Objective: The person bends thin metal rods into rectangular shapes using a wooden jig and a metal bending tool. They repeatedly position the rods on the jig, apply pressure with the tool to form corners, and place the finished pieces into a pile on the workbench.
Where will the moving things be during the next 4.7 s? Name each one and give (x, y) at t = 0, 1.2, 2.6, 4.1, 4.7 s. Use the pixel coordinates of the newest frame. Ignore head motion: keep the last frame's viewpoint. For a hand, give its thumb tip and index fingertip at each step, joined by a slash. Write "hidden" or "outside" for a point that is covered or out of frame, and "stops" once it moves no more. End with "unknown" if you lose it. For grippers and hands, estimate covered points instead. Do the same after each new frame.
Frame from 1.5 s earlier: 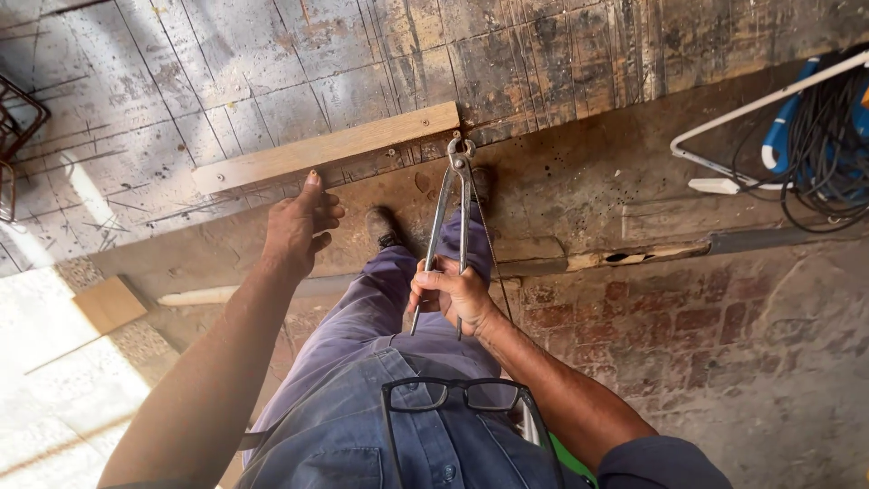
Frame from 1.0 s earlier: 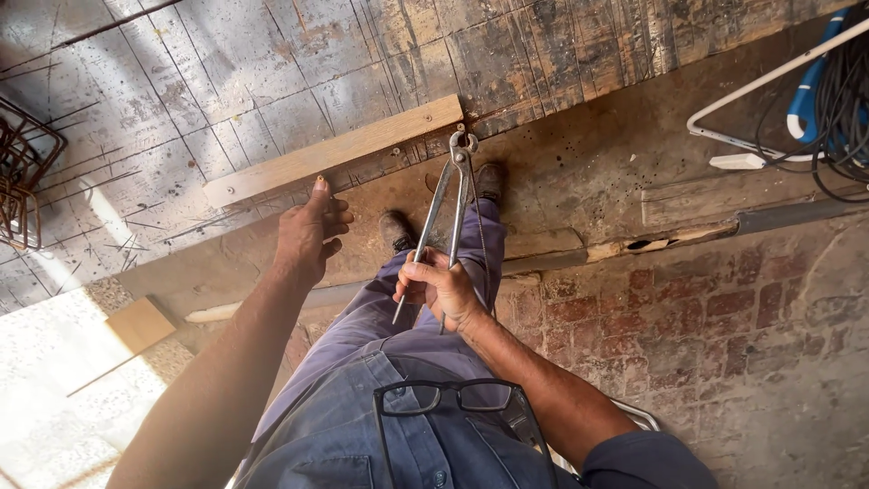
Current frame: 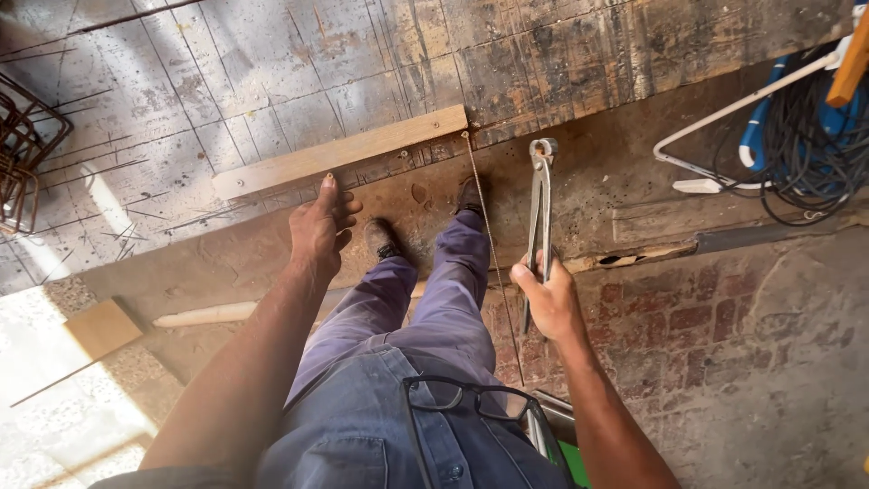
long-handled steel pincers: (539, 217) (503, 70) (551, 163) (539, 173) (494, 215)
thin ribbed metal rod: (489, 234) (470, 133) (473, 138) stops
left hand: (330, 175)/(351, 197) (384, 181)/(404, 194) (396, 163)/(428, 186) stops
right hand: (517, 271)/(522, 269) (531, 135)/(541, 133) (602, 168)/(575, 182) (605, 219)/(598, 221) (493, 299)/(493, 299)

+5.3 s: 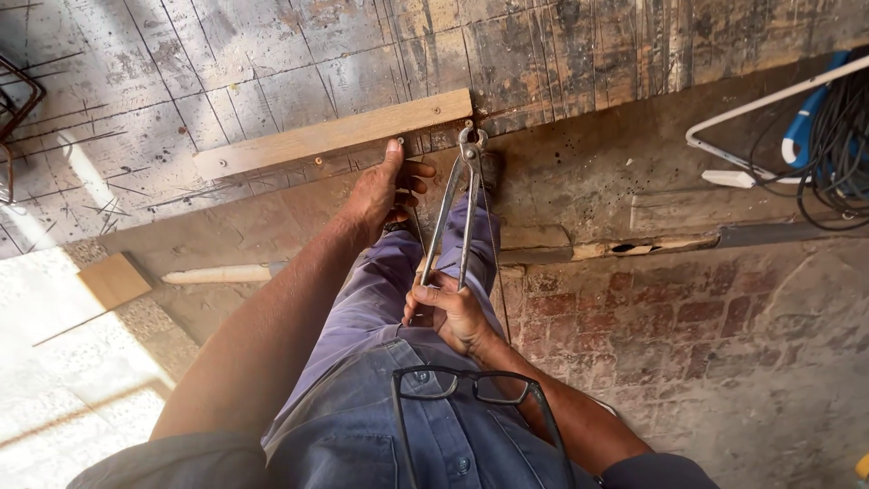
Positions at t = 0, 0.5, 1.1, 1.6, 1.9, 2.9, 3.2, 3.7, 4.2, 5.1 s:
long-handled steel pincers: (458, 211) (447, 208) (442, 207) (445, 214) (510, 213) (613, 49) (478, 72) (441, 23) (582, 115) (569, 149)
thin ribbed metal rod: (471, 126) (471, 128) (470, 128) (471, 129) (472, 128) (410, 57) (394, 157) (381, 183) (403, 180) (410, 182)
left hand: (396, 140)/(432, 171) (396, 142)/(432, 175) (397, 144)/(433, 178) (393, 144)/(426, 181) (404, 162)/(422, 179) (378, 168)/(365, 124) (316, 185)/(351, 215) (316, 175)/(333, 219) (309, 165)/(348, 210) (310, 169)/(346, 215)
right hand: (412, 286)/(414, 287) (393, 281)/(394, 280) (382, 275)/(382, 273) (404, 281)/(386, 269) (468, 299)/(460, 292) (584, 242)/(593, 216) (538, 183)/(539, 168) (495, 116)/(498, 105) (623, 168)/(608, 171) (635, 151)/(625, 184)

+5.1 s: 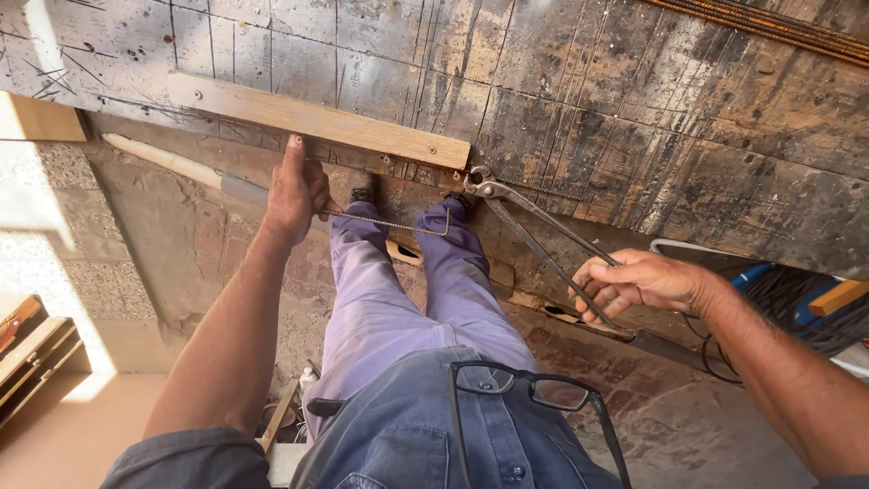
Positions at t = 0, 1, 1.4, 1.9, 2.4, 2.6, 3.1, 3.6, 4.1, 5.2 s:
long-handled steel pincers: (540, 235) (465, 258) (428, 253) (407, 242) (404, 236) (400, 234) (407, 258) (513, 200) (524, 206) (510, 186)
left hand: (295, 137)/(311, 195) (298, 135)/(318, 194) (302, 137)/(323, 198) (302, 139)/(323, 200) (301, 140)/(324, 200) (301, 141)/(324, 201) (298, 137)/(311, 186) (296, 144)/(303, 193) (301, 142)/(304, 192) (307, 150)/(305, 187)
right hand: (590, 269)/(570, 289) (433, 341)/(434, 337) (361, 315)/(363, 317) (328, 286)/(331, 284) (319, 278)/(323, 277) (314, 274)/(318, 274) (348, 318)/(344, 285) (448, 247)/(451, 252) (456, 243)/(459, 244) (437, 247)/(457, 241)

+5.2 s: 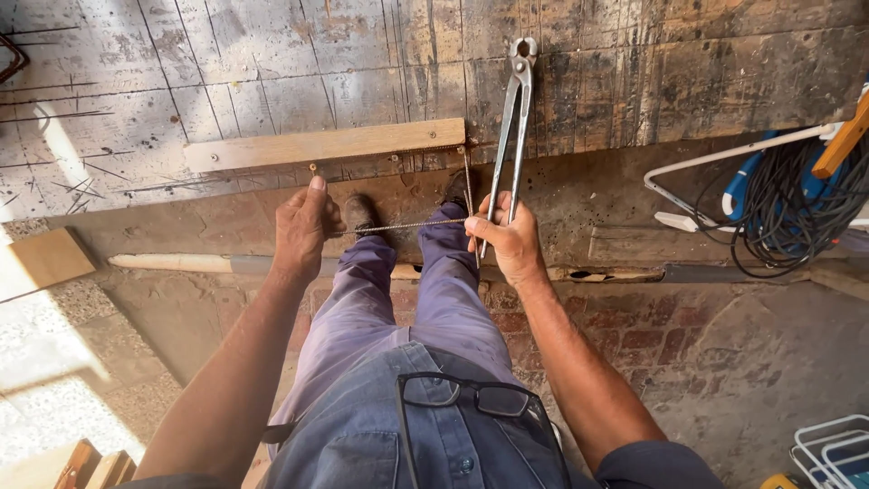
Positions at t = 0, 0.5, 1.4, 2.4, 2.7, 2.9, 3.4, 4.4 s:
long-handled steel pincers: (511, 140) (532, 116) (439, 88) (436, 63) (506, 77) (564, 162) (545, 194) (526, 212)
thin ribbed metal rod: (396, 192) (395, 188) (435, 233) (435, 223) stops
left hand: (321, 174)/(329, 210) (317, 171)/(311, 210) (387, 213)/(408, 225) (394, 169)/(407, 197) (395, 169)/(408, 195) (396, 169)/(408, 196) (393, 169)/(405, 198) (389, 170)/(402, 200)
right hand: (466, 218)/(480, 208) (478, 209)/(488, 200) (501, 192)/(495, 175) (483, 149)/(487, 132) (536, 165)/(542, 162) (605, 210)/(589, 205) (600, 210)/(572, 216) (573, 281)/(570, 281)

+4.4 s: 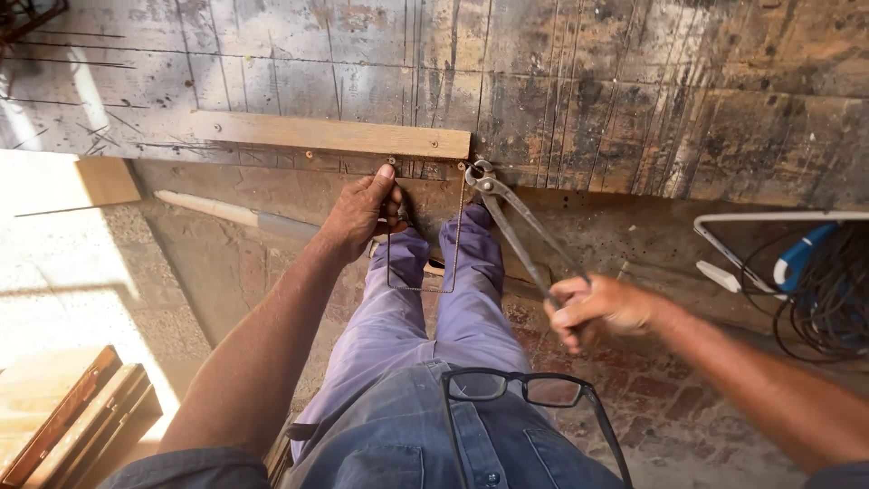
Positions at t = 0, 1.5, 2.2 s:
long-handled steel pincers: (525, 238) (463, 277) (467, 248)
left hand: (391, 165)/(400, 198) (404, 271)/(406, 267) (392, 287)/(385, 286)
right hand: (555, 323)/(555, 320) (427, 344)/(422, 320) (500, 290)/(523, 309)

